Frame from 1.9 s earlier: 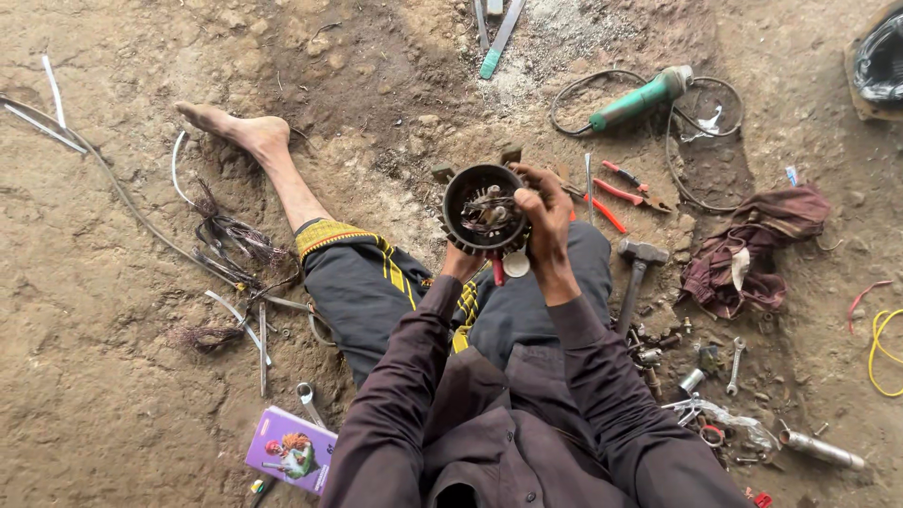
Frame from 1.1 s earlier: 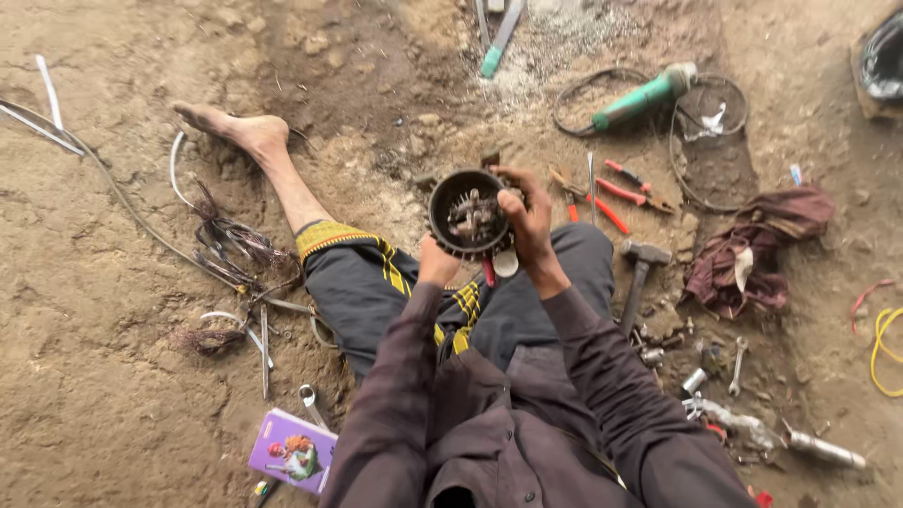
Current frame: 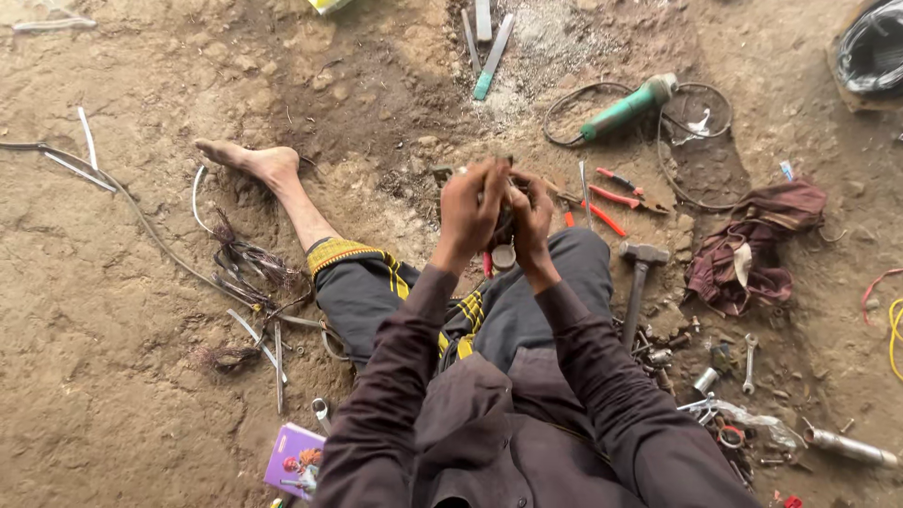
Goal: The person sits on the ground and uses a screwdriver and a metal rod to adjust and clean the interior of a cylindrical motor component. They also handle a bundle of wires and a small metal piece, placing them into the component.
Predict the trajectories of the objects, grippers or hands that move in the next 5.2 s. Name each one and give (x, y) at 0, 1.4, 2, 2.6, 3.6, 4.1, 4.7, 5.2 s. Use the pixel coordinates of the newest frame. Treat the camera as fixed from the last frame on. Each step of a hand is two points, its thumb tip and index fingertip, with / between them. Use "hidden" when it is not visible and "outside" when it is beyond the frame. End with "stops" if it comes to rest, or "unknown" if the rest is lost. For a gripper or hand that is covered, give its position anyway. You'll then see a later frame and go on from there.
finned cylindrical motor housing: (497, 219) (494, 237) (489, 231) (482, 216) (476, 218) (468, 216) (467, 227) (452, 217)
pair of long metal rods: hidden (520, 224) (512, 221) (506, 206) (511, 208) (489, 202) (499, 220) (463, 200)
left hand: (505, 162)/(507, 185) (462, 264)/(433, 225) (471, 253)/(453, 228) (463, 236)/(437, 211) (459, 239)/(430, 213) (455, 230)/(437, 217) (448, 243)/(430, 221) (444, 223)/(427, 208)
right hand: (515, 189)/(510, 172) (492, 224)/(495, 219) (487, 206)/(493, 221) (489, 183)/(484, 204) (483, 184)/(490, 216) (464, 186)/(470, 201) (474, 195)/(482, 218) (436, 190)/(448, 201)

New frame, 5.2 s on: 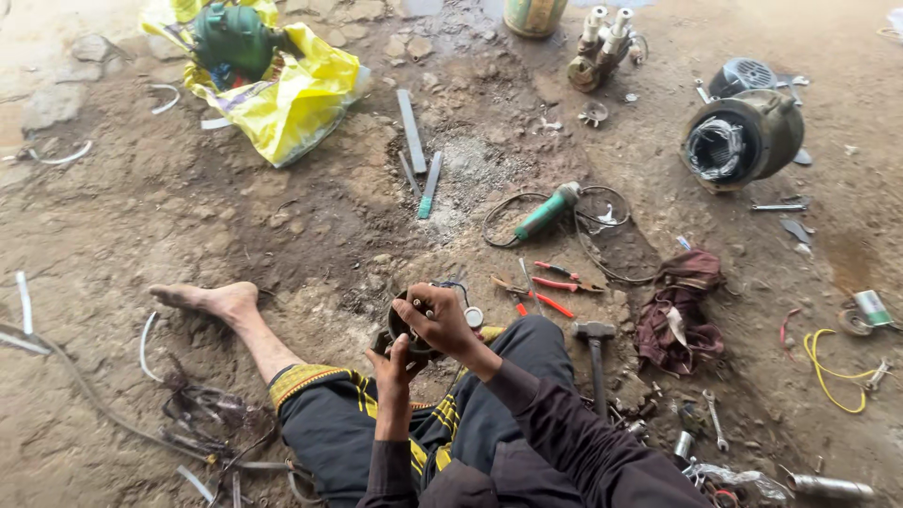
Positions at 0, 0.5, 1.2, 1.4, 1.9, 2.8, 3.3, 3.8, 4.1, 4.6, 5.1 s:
finned cylindrical motor housing: (415, 326) (420, 323) (437, 316) (437, 311) (426, 322) (411, 324) (404, 341) (421, 303) (419, 296) (433, 281) (420, 284)
pair of long metal rods: (423, 309) (442, 300) (450, 292) (453, 284) (433, 303) (436, 309) (401, 334) (425, 280) (420, 260) (429, 264) (406, 250)
left hand: (408, 333)/(389, 322) (413, 334)/(384, 319) (423, 321)/(403, 318) (423, 316)/(400, 316) (414, 330)/(389, 328) (409, 339)/(388, 328) (399, 343)/(380, 339) (408, 302)/(388, 300) (404, 289)/(385, 291) (410, 280)/(390, 283) (393, 274)/(380, 278)
right hand: (398, 304)/(410, 312) (415, 292)/(416, 297) (427, 281)/(422, 286) (426, 266)/(421, 281) (408, 293)/(415, 300) (413, 293)/(423, 302) (378, 332)/(392, 339) (397, 272)/(413, 285) (395, 252)/(413, 267) (446, 257)/(413, 224) (389, 263)/(390, 267)

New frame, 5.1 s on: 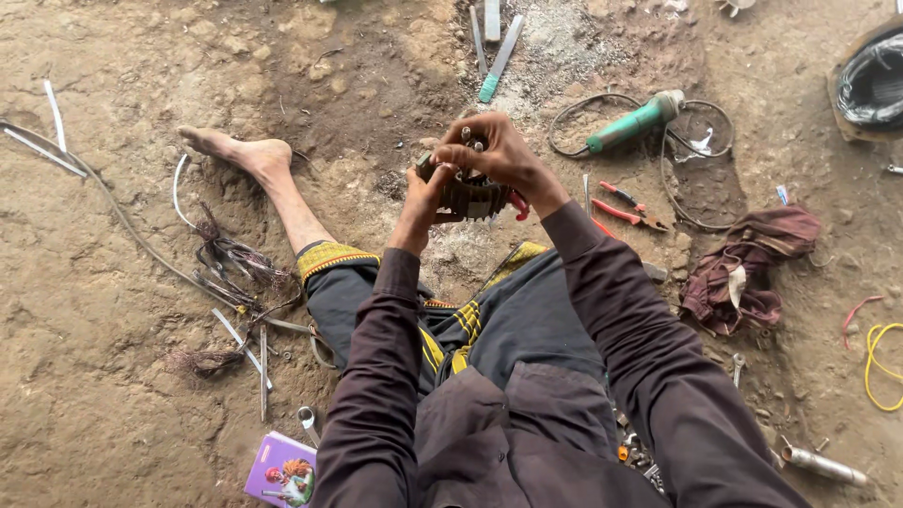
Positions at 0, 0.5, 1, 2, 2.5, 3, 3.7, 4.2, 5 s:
finned cylindrical motor housing: (473, 181) (470, 167) (464, 163) (506, 118) (462, 202) stops
pair of long metal rods: (471, 143) (480, 118) (469, 111) (525, 80) (481, 152) (565, 123) (490, 214) (484, 214) (615, 195)
bundle of dark copper wires: hidden hidden hidden (531, 88) (501, 129) (615, 140) (491, 227) (482, 217) (416, 260)
left hand: (446, 165)/(429, 164) (463, 143)/(433, 136) (309, 291)/(307, 277) (273, 442)/(289, 435) (272, 446)/(288, 433) (263, 429)/(277, 417) (493, 263)/(471, 226) (472, 237)/(474, 230) (410, 273)/(420, 264)
right hand: (449, 156)/(447, 159) (480, 91)/(474, 121) (457, 88)/(456, 115) (565, 6)/(557, 45) (515, 51)/(517, 66) (780, 37)/(718, 80) (494, 209)/(504, 202) (485, 245)/(479, 228) (626, 228)/(629, 240)

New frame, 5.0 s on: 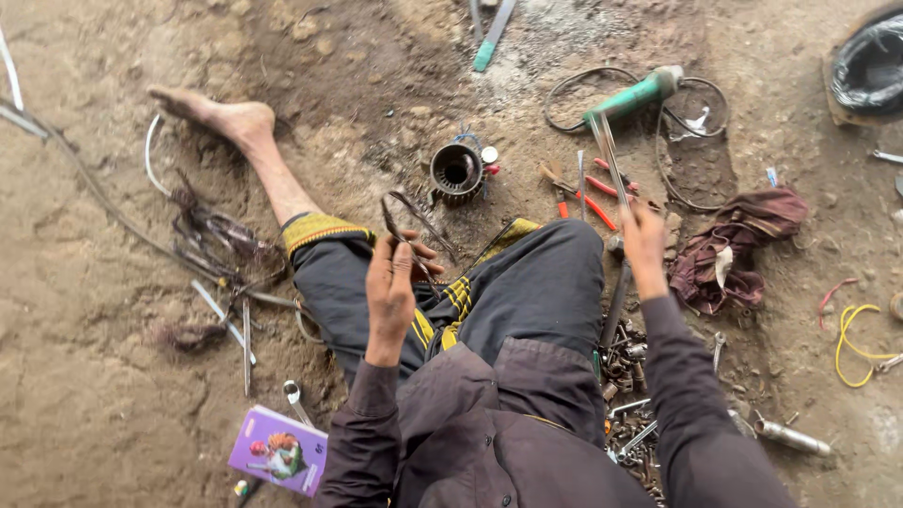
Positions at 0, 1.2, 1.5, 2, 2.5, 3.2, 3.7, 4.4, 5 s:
pair of long metal rods: (614, 169) (616, 275) stops
bundle of dark copper wires: (409, 230) (442, 286) (440, 281) (447, 288) (460, 283) (463, 329) (471, 305) (471, 300) (455, 323)
left hand: (403, 244)/(414, 235) (409, 327)/(425, 326) (407, 316)/(424, 315) (403, 296)/(417, 279) (421, 304)/(444, 309) (454, 306)/(471, 297) (462, 314)/(470, 305) (475, 323)/(469, 316) (404, 304)/(410, 285)
right hand: (621, 204)/(622, 217) (495, 315)/(487, 304) (490, 298)/(479, 307) (500, 288)/(498, 313) (527, 266)/(509, 256) (487, 279)/(474, 274) (476, 292)/(479, 294) (479, 288)/(470, 279) (520, 261)/(510, 256)

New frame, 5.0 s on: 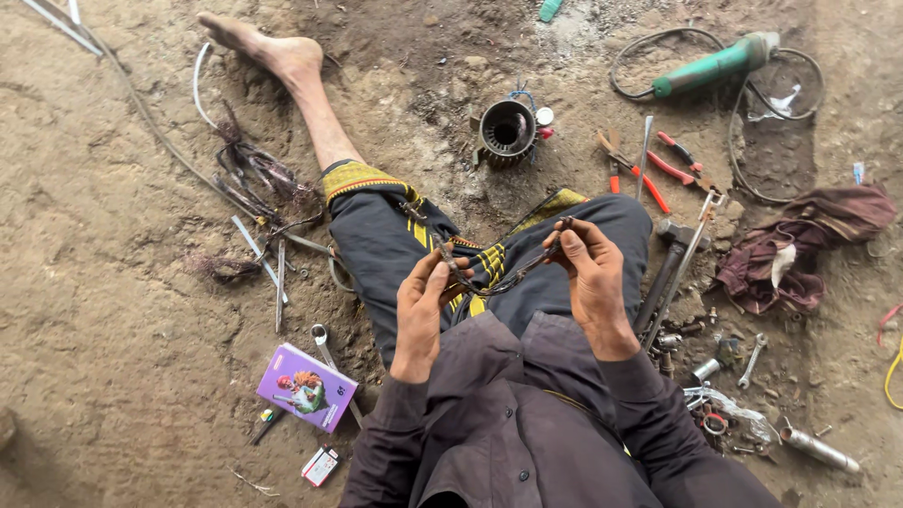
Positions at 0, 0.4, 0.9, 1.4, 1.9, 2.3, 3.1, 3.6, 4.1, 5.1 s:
bundle of dark copper wires: (491, 289) (493, 293) (493, 303) (470, 271) (476, 290) (487, 312) (479, 291) (500, 330) (452, 294) (455, 273)
left hand: (442, 264)/(450, 245) (447, 267)/(456, 248) (428, 257)/(438, 244) (466, 275)/(468, 258) (470, 276)/(470, 260) (465, 274)/(467, 255) (476, 284)/(478, 271) (487, 291)/(478, 263) (378, 237)/(387, 235) (505, 300)/(504, 283)
right hand: (568, 233)/(558, 227) (575, 235)/(565, 229) (572, 238)/(562, 233) (496, 282)/(492, 258) (504, 267)/(500, 261) (498, 270)/(494, 244) (503, 277)/(484, 244) (478, 270)/(469, 246) (564, 267)/(505, 234) (566, 205)/(559, 234)

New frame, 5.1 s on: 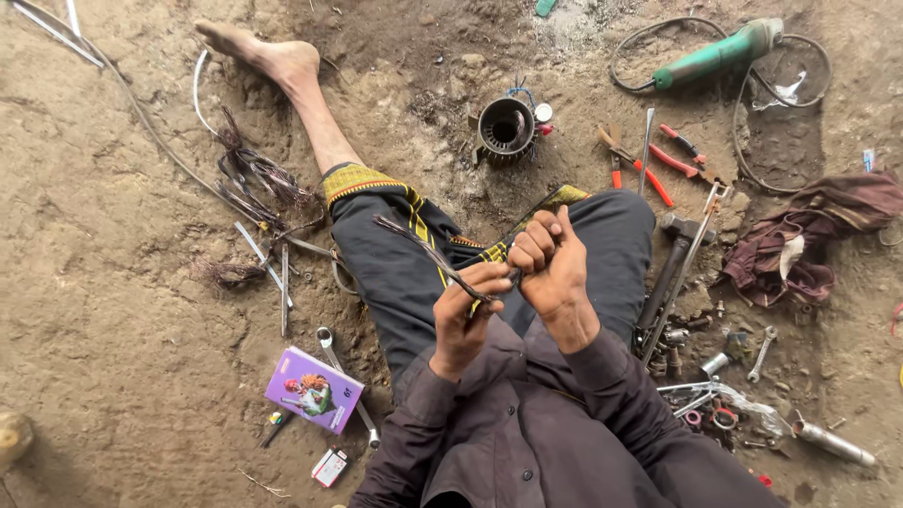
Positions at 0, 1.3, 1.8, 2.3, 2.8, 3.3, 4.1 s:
bundle of dark copper wires: (454, 275) hidden (276, 328) (299, 324) stops
left hand: (505, 300)/(503, 284) (303, 324)/(326, 311) (258, 339)/(262, 334) (331, 275)/(326, 265) (332, 300)/(333, 289) (335, 288)/(336, 278) (334, 296)/(337, 285)
right hand: (566, 203)/(558, 232) (516, 231)/(499, 224) (542, 225)/(529, 219) (535, 142)/(548, 122) (522, 83)/(523, 80) (498, 158)/(499, 121) (534, 89)/(539, 92)

